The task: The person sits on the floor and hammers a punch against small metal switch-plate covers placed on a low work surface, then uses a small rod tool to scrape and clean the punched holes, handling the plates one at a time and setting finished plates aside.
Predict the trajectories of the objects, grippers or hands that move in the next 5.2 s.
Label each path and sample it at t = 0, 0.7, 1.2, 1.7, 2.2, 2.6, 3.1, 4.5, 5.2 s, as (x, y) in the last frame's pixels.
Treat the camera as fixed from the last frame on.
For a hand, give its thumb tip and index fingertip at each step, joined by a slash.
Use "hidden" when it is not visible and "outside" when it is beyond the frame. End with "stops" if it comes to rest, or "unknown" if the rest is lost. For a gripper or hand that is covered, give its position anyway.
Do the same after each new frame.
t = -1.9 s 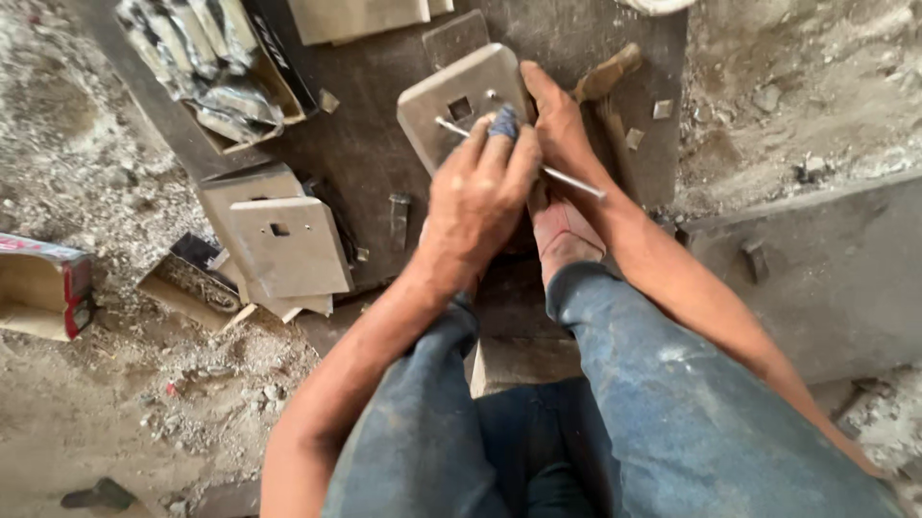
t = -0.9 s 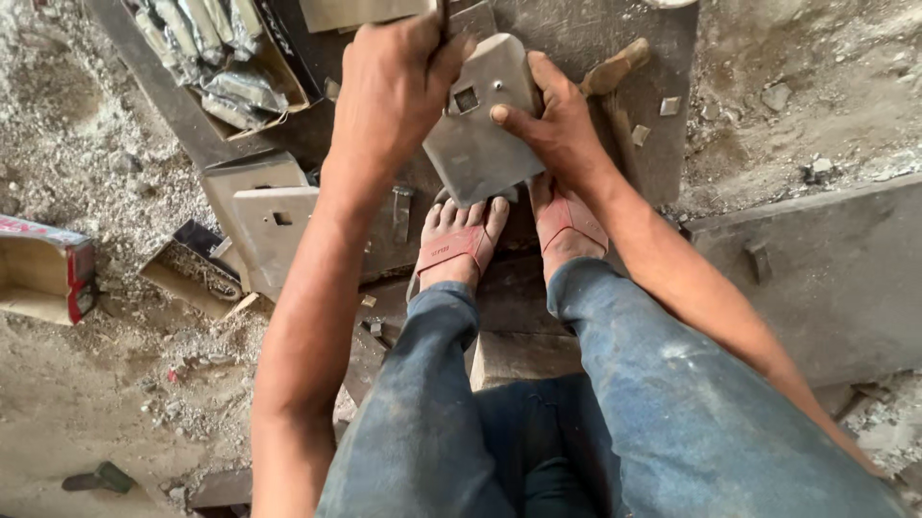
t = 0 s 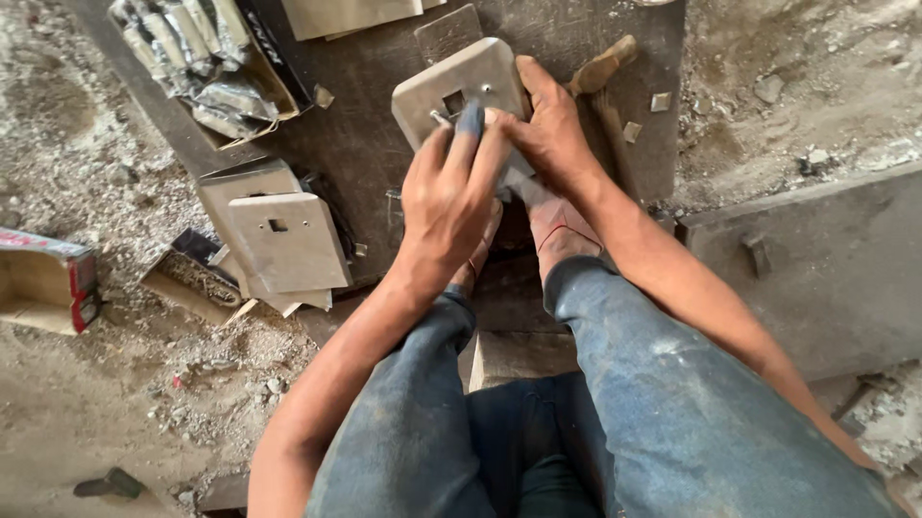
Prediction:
metal switch plate with square hole: (458, 108) (462, 120) (472, 125) (486, 129) (493, 131) (481, 130) (474, 116) (473, 111) (478, 106)
thin metal rod tool: (493, 155) (434, 162) (389, 112) (449, 129) (485, 48) (446, 109) (543, 174) (542, 173) (524, 173)
left hand: (484, 159)/(491, 127) (460, 180)/(461, 162) (429, 96)/(430, 88) (482, 114)/(478, 103) (508, 38)/(491, 50) (455, 87)/(459, 86) (539, 173)/(551, 143) (530, 168)/(549, 128) (514, 165)/(543, 142)
right hand: (461, 104)/(478, 51) (475, 113)/(503, 55) (477, 116)/(496, 63) (488, 121)/(504, 87) (489, 121)/(503, 89) (486, 118)/(506, 88) (490, 83)/(506, 74) (509, 81)/(521, 84) (504, 64)/(504, 56)

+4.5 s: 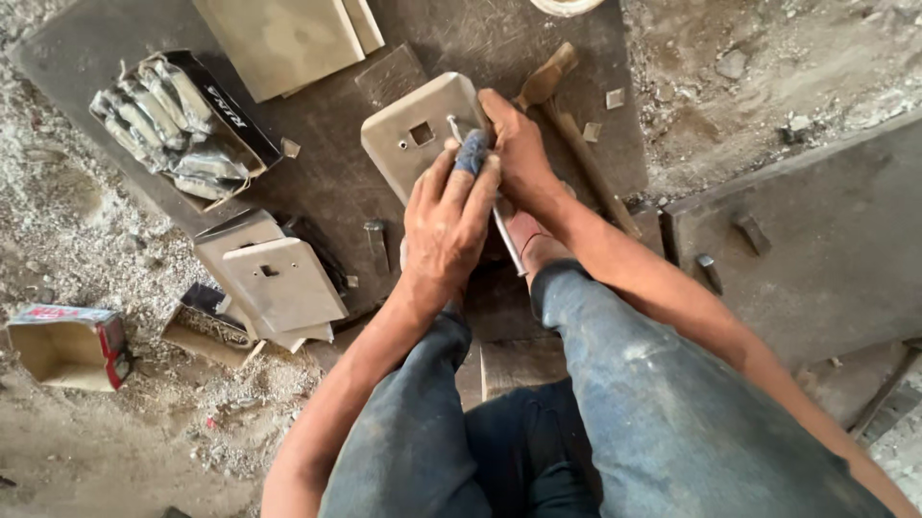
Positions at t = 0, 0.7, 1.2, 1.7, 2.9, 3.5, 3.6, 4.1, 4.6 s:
metal switch plate with square hole: (426, 141) (423, 138) (426, 151) (386, 127) (384, 113) (385, 108) (385, 111) (411, 99) (409, 97)
thin metal rod tool: (488, 197) (469, 200) (304, 179) stops
wooden-handled hammer: (562, 122) (562, 122) (562, 122) (562, 122) (449, 90) (443, 84) (442, 84) (434, 103) (410, 74)
left hand: (487, 188)/(496, 149) (472, 187)/(492, 164) (331, 188)/(314, 204) (390, 146)/(387, 134) (379, 117)/(380, 113) (384, 116)/(384, 113) (380, 122)/(379, 120) (395, 106)/(390, 130) (394, 112)/(391, 134)
right hand: (455, 108)/(468, 109) (441, 97)/(444, 86) (439, 142)/(456, 112) (474, 127)/(500, 82) (481, 128)/(474, 91) (482, 128)/(474, 87) (479, 126)/(470, 86) (471, 142)/(432, 101) (467, 134)/(430, 95)

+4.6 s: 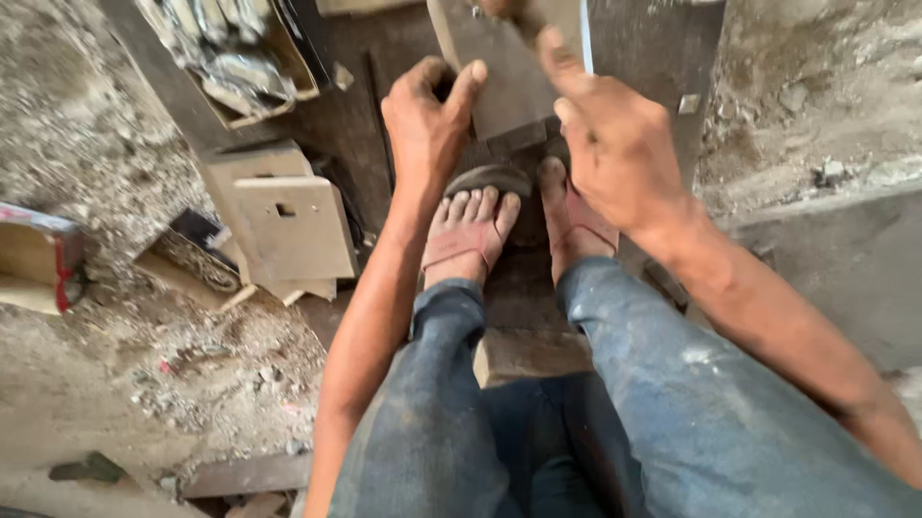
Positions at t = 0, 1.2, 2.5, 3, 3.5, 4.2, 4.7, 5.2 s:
metal switch plate with square hole: (511, 55) (478, 74) (256, 223) (255, 207) (277, 226) stops
metal switch plate with square hole: (367, 6) (367, 6) (367, 6) (367, 6) (367, 6) outside (484, 122) (476, 83)
wooden-handled hammer: (533, 29) (589, 84) (642, 100) stops
left hand: (478, 69)/(462, 93) (447, 111)/(431, 123) (327, 235)/(231, 219) (328, 224)/(231, 205) (362, 180)/(299, 156) outside (394, 153)/(460, 116) (451, 121)/(449, 126)
right hand: (564, 109)/(551, 56) (600, 135)/(595, 89) (638, 140)/(661, 104) (637, 146)/(666, 134) (633, 133)/(667, 122) (631, 131)/(668, 111) (591, 143)/(585, 117) (550, 101)/(545, 80)

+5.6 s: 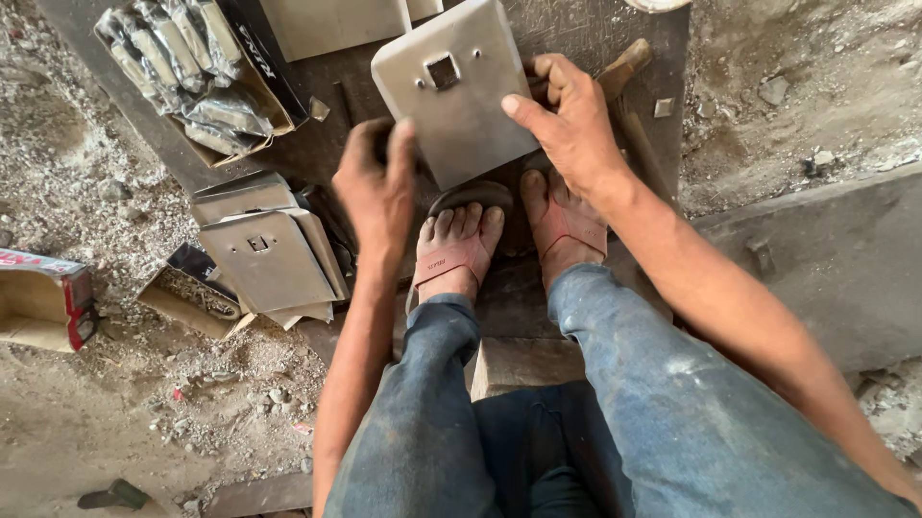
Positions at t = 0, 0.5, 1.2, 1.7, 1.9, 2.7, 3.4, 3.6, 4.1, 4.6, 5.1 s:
metal switch plate with square hole: (455, 92) (472, 105) (503, 120) (502, 122) (510, 119) (509, 116) (510, 123) (503, 131) (498, 137) (498, 136) (489, 134)
thin metal rod tool: (347, 115) (352, 150) (376, 142) (403, 92) (497, 113) (561, 161) (505, 197) (339, 141) (455, 132) (465, 134) (463, 142)
left hand: (404, 127)/(386, 126) (367, 163)/(336, 131) (364, 152)/(365, 136) (420, 79)/(413, 83) (479, 127)/(491, 114) (565, 176)/(578, 145) (497, 195)/(510, 174) (313, 154)/(314, 133) (456, 132)/(452, 118) (468, 137)/(461, 123) (467, 137)/(458, 125)
right hand: (499, 93)/(505, 64) (497, 99)/(514, 97) (534, 126)/(529, 100) (525, 140)/(528, 95) (528, 136)/(527, 98) (528, 132)/(526, 93) (532, 139)/(534, 103) (528, 140)/(530, 104) (527, 146)/(522, 115) (528, 147)/(522, 117) (519, 142)/(517, 117)

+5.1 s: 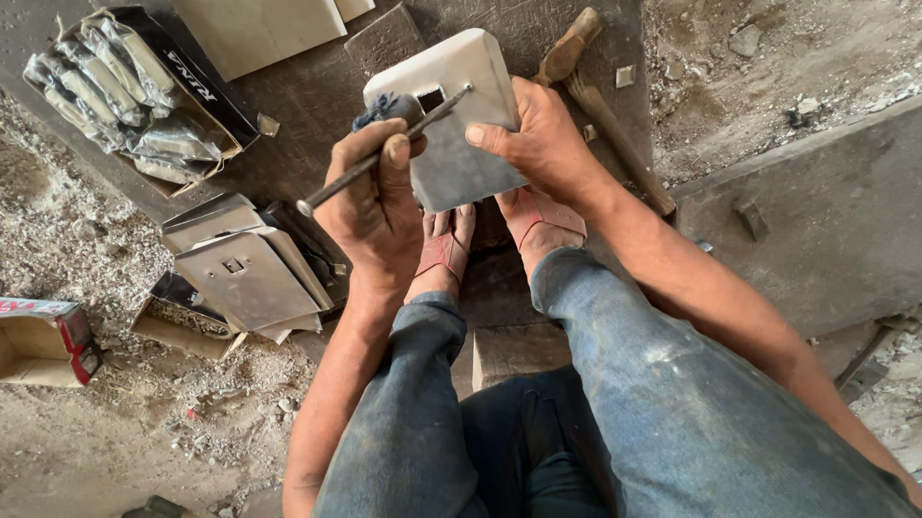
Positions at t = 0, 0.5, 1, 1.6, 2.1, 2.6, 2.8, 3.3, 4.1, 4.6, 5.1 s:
metal switch plate with square hole: (449, 124) (424, 128) (418, 112) (452, 152) (425, 125) (456, 170) (422, 120) (447, 168) (415, 109) (432, 143) (428, 132)
thin metal rod tool: (386, 148) (353, 152) (476, 159) (450, 56) (408, 183) (441, 68) (451, 183) (459, 178) (472, 169) (399, 52) (368, 150)
left hand: (402, 139)/(393, 127) (372, 139)/(366, 129) (426, 113)/(429, 101) (442, 87)/(432, 58) (422, 200)/(424, 177) (456, 77)/(452, 58) (460, 166)/(457, 152) unknown
right hand: (470, 132)/(468, 105) (438, 132)/(457, 115) (434, 126)/(429, 110) (433, 120)/(434, 95) (432, 126)/(439, 104) (432, 117)/(445, 108) (428, 119)/(440, 109) (424, 125)/(425, 100) (425, 125)/(439, 114) (425, 127)/(422, 105) (432, 132)/(449, 113)

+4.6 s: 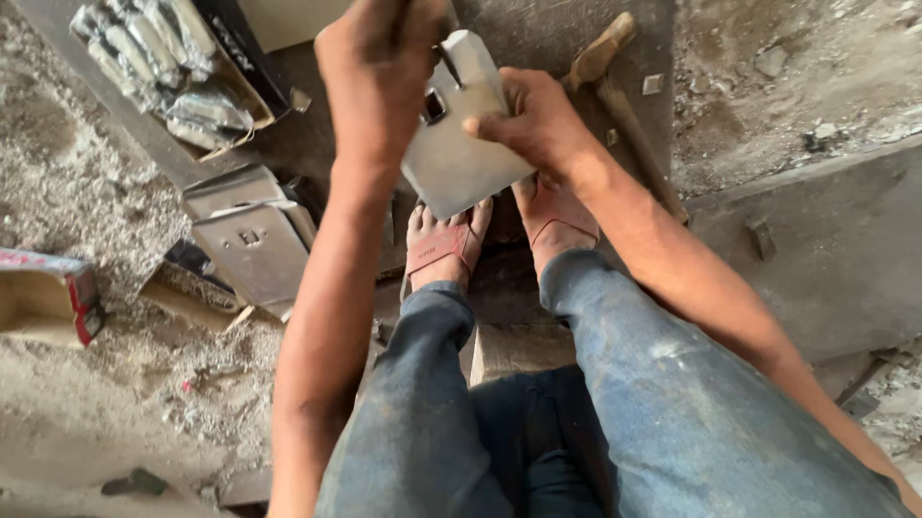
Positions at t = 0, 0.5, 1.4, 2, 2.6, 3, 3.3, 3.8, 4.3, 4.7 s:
metal switch plate with square hole: (458, 132) (454, 122) (447, 119) (417, 65) (440, 69) (447, 71) (447, 70) (445, 68) (445, 66) (433, 55)
thin metal rod tool: (436, 40) (398, 132) (352, 191) stops
wooden-handled hammer: (612, 96) (612, 96) (612, 96) (606, 93) (504, 49) (487, 43) (500, 39) (482, 28) (467, 27) (487, 39)
left hand: (428, 19)/(431, 15) (413, 136)/(417, 123) (415, 153)/(409, 143) (395, 73)/(388, 75) (415, 76)/(409, 85) (426, 74)/(414, 80) (424, 72)/(414, 86) (423, 68)/(414, 77) (423, 67)/(413, 77) (408, 53)/(401, 55)
right hand: (454, 116)/(452, 95) (458, 122)/(476, 106) (459, 119)/(468, 105) (593, 102)/(620, 74) (515, 90)/(511, 44) (508, 90)/(485, 44) (507, 76)/(482, 36) (501, 69)/(465, 27) (499, 76)/(460, 33) (500, 82)/(464, 37)

